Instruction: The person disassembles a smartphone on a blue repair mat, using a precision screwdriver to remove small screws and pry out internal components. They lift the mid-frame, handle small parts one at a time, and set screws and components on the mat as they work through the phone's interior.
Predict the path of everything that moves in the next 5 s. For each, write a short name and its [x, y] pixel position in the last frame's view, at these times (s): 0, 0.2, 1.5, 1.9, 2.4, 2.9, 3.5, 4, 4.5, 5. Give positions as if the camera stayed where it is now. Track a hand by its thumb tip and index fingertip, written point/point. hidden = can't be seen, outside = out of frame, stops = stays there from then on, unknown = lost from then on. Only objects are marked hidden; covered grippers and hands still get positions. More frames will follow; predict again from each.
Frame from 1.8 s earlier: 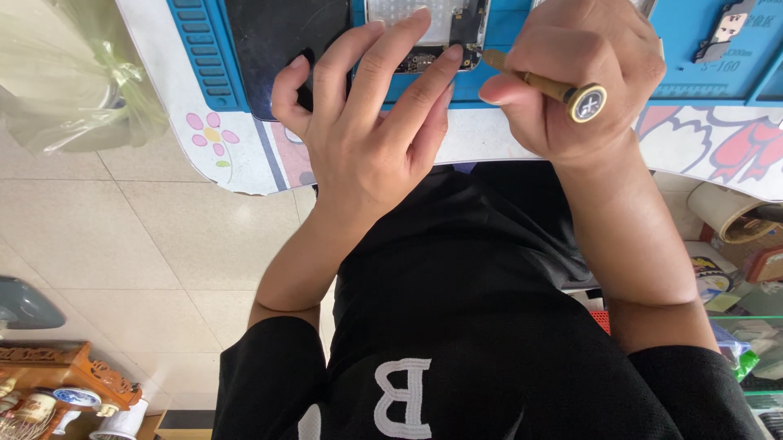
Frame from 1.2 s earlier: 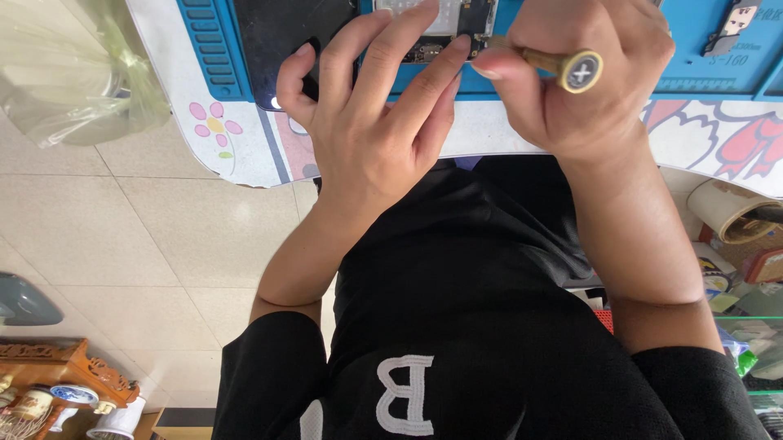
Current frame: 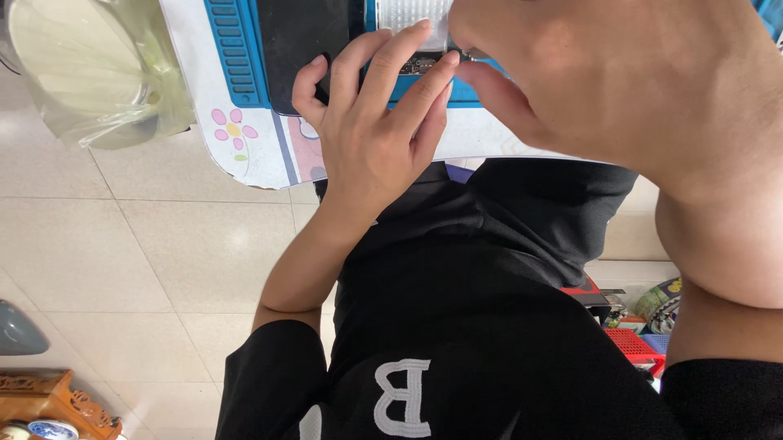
gold precision screwdriver: hidden hidden hidden [749, 4] [684, 107] [691, 94] [706, 99] [765, 93] [717, 115] [705, 113]
left hand: [441, 90]/[453, 58] [440, 90]/[450, 63] [441, 86]/[453, 58] [446, 85]/[440, 61] [455, 66]/[444, 60] [475, 46]/outside [453, 28]/outside [463, 28]/outside [522, 41]/outside [558, 114]/[583, 90]
right hand: [522, 50]/[537, 41] [546, 33]/[574, 45] [512, 49]/[525, 50] [758, 32]/[722, 14] [722, 124]/[707, 110] [728, 117]/[710, 104] [738, 119]/[723, 107] [766, 130]/[778, 106] [729, 124]/[715, 112] [722, 114]/[699, 108]

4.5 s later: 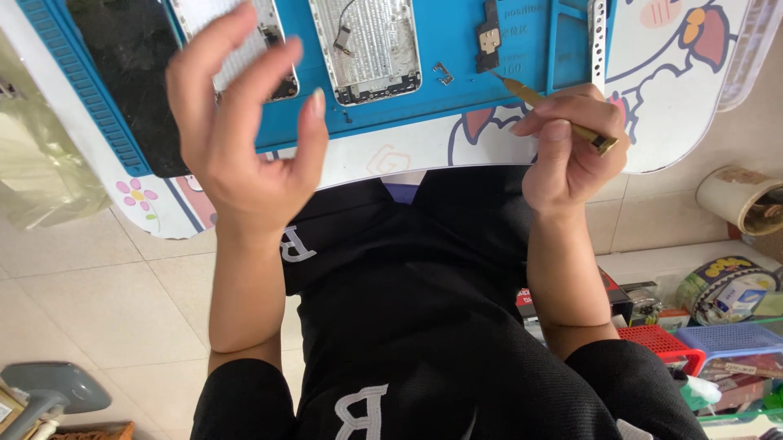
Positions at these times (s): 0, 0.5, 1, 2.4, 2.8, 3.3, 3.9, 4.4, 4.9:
gold precision screwdriver: [554, 111] [539, 112] [538, 112] [535, 112] [535, 112] [545, 111] [542, 111] [553, 112] [550, 111]
left hand: [317, 94]/[295, 53] [411, 136]/[418, 114] [440, 129]/[440, 77] [434, 128]/[439, 81] [432, 123]/[442, 79] [436, 106]/[431, 70] [440, 82]/[440, 51] [439, 76]/[436, 63] [417, 103]/[405, 96]
right hand: [561, 118]/[558, 108] [545, 112]/[540, 106] [546, 116]/[549, 112] [541, 117]/[547, 113] [542, 117]/[548, 114] [551, 116]/[556, 111] [553, 118]/[555, 112] [567, 121]/[566, 116] [564, 119]/[564, 113]

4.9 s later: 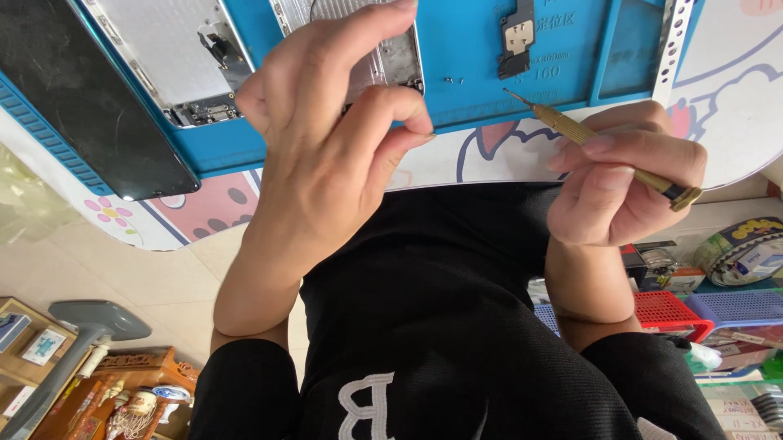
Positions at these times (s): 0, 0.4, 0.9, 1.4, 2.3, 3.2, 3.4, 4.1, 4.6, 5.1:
gold precision screwdriver: [601, 147] [599, 144] [595, 142] [604, 147] [617, 145] [621, 138] [622, 136] [621, 149] [531, 113] outside
small silver metal bracket: [469, 80] [464, 77] [457, 74] [458, 73] [458, 73] [459, 82] [460, 84] [435, 70] [414, 59] [414, 59]
left hand: [424, 141]/[407, 138] [431, 104]/[417, 102] [442, 70]/[434, 69] [457, 132]/[454, 88] [457, 124]/[451, 133] [442, 88]/[444, 80] [444, 87]/[447, 74] [436, 155]/[457, 159] [214, 165]/[176, 158] [215, 171]/[161, 146]
right hand: [619, 168]/[619, 145] [620, 167]/[617, 140] [617, 162]/[614, 136] [630, 169]/[622, 140] [653, 166]/[636, 135] [657, 151]/[642, 130] [660, 150]/[643, 128] [624, 196]/[637, 142] [550, 141]/[549, 117] unknown

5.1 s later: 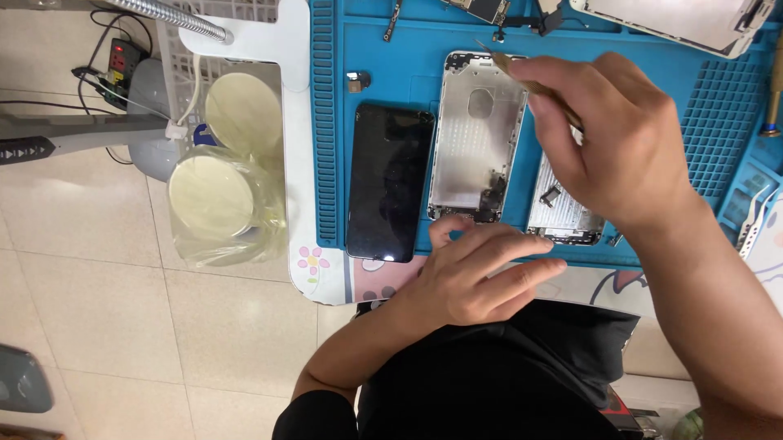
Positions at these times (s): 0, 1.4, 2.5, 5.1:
gold precision screwdriver: [548, 93] [576, 246] [549, 275] [610, 302]
left hand: [533, 274]/[559, 262] [479, 265]/[456, 228] [482, 267]/[471, 254] unknown
right hand: [538, 98]/[526, 73] [597, 257]/[579, 241] [546, 288]/[538, 274] [622, 315]/[617, 293]

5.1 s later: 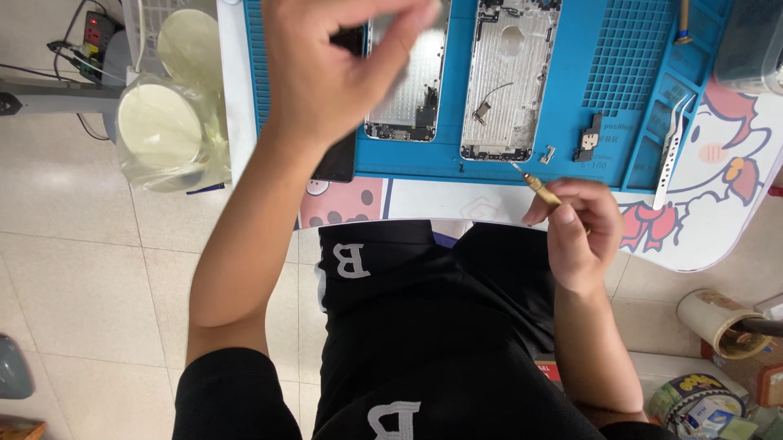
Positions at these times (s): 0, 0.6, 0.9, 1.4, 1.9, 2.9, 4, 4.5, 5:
gold precision screwdriver: [552, 199] [556, 206] [551, 210] [527, 219] [528, 225] [559, 203] [562, 198] [564, 195] [559, 180]
right hand: [563, 210]/[557, 190] [562, 214]/[559, 200] [557, 217]/[553, 202] [534, 224]/[536, 212] [531, 232]/[533, 220] [581, 216]/[557, 200] [586, 206]/[556, 196] [590, 202]/[561, 194] [580, 178]/[550, 176]

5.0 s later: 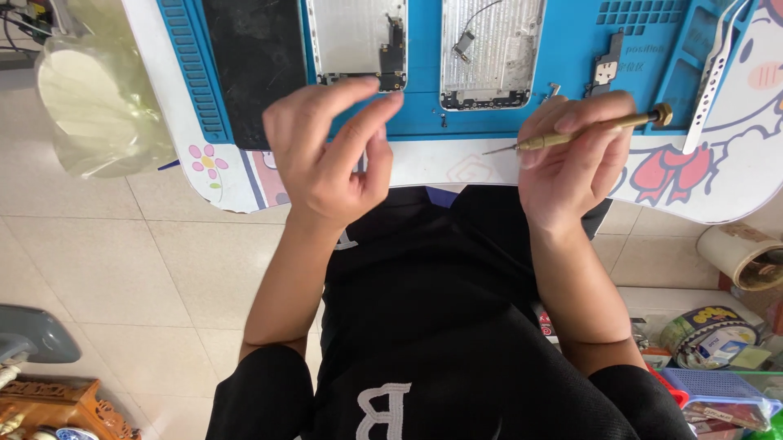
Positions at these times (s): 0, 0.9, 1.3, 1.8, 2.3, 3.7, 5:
gold precision screwdriver: [580, 132] [468, 79] [466, 85] [463, 91] [441, 106] [389, 104] [488, 112]
left hand: [382, 139]/[401, 118] [377, 112]/[382, 83] [376, 105]/[382, 85] [377, 102]/[381, 85] [378, 103]/[380, 80] [375, 118]/[380, 92] [397, 135]/[378, 101]
right hand: [608, 128]/[569, 127] [432, 73]/[443, 67] [433, 77]/[441, 75] [422, 84]/[434, 81] [398, 99]/[414, 84] [392, 115]/[415, 91] [477, 99]/[491, 101]

